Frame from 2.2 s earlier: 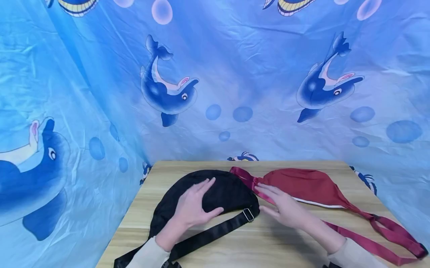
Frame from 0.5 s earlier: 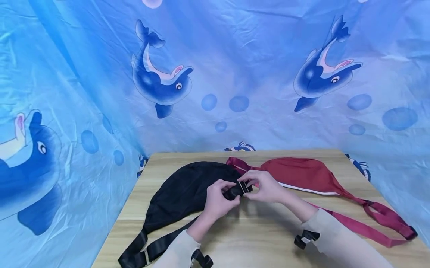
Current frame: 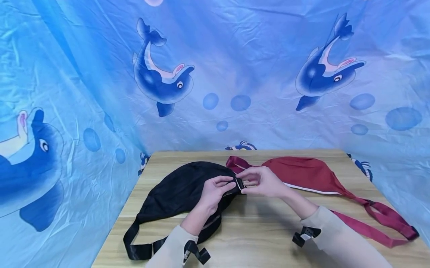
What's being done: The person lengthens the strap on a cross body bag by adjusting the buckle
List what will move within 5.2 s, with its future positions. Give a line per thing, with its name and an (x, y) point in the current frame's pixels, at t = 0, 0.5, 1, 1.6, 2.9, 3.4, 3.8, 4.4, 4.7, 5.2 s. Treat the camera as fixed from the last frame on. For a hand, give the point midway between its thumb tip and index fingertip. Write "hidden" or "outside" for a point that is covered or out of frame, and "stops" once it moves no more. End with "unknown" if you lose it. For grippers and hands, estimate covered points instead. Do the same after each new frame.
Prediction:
left hand: (232, 183) (237, 183) (241, 184) (240, 179) (239, 175) (237, 171) (236, 171) (232, 165) stops
right hand: (235, 186) (238, 184) (240, 185) (241, 178) (239, 161) (239, 161) (237, 169) (233, 173) (232, 176) (232, 177)

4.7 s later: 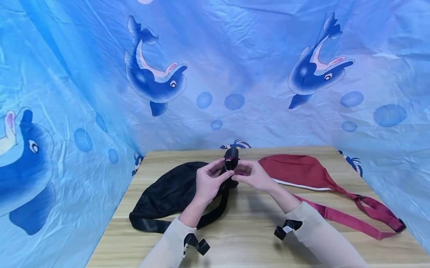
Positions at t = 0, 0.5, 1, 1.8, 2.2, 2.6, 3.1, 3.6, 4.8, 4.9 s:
left hand: (226, 165) (225, 165) (225, 164) (227, 164) (224, 162) (228, 167) (232, 174) (231, 172) (227, 165) (228, 166)
right hand: (226, 173) (226, 174) (226, 176) (227, 175) (229, 178) (231, 168) (233, 175) (229, 166) (228, 147) (225, 150)

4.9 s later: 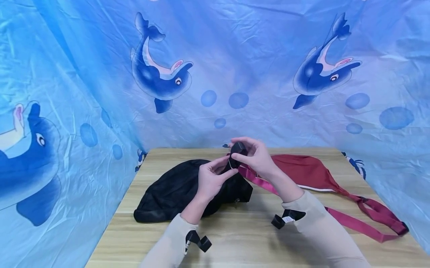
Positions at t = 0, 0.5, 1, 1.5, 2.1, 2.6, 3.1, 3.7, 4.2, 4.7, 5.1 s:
left hand: (230, 163) (220, 153) (220, 152) (219, 153) (220, 154) (220, 154) (221, 153) (217, 154) (223, 164) (226, 164) (227, 161)
right hand: (228, 147) (226, 161) (225, 167) (224, 168) (222, 168) (223, 167) (221, 167) (222, 167) (224, 164) (227, 163) (229, 152)

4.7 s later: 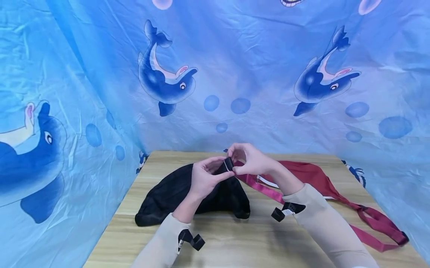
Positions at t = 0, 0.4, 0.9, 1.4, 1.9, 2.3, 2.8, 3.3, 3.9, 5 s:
left hand: (226, 166) (228, 164) (225, 163) (226, 161) (221, 156) (223, 156) (225, 157) (224, 156) (225, 158) (228, 168)
right hand: (228, 165) (230, 154) (225, 155) (227, 145) (221, 169) (222, 169) (225, 171) (224, 171) (223, 174) (229, 168)

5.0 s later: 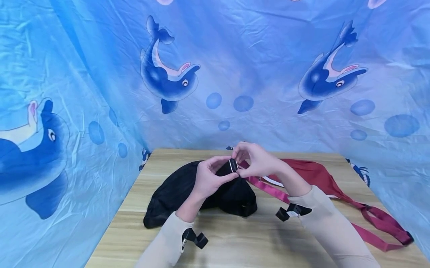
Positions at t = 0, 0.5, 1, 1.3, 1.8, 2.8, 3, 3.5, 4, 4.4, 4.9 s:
left hand: (231, 166) (229, 165) (228, 162) (228, 161) (229, 161) (222, 152) stops
right hand: (232, 166) (231, 162) (230, 154) (227, 155) (227, 149) (222, 168) (222, 170) (223, 167) (226, 165) (226, 172) (227, 171)

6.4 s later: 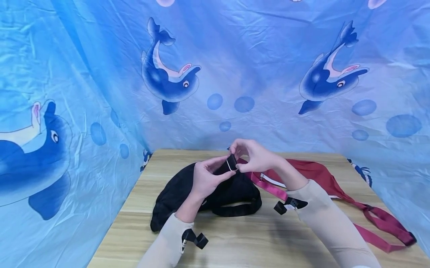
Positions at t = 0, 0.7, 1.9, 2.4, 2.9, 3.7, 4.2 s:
left hand: (228, 165) (226, 160) (222, 157) (220, 157) (219, 157) (221, 160) (226, 167)
right hand: (232, 161) (225, 151) (221, 167) (220, 172) (223, 169) (227, 162) (227, 166)

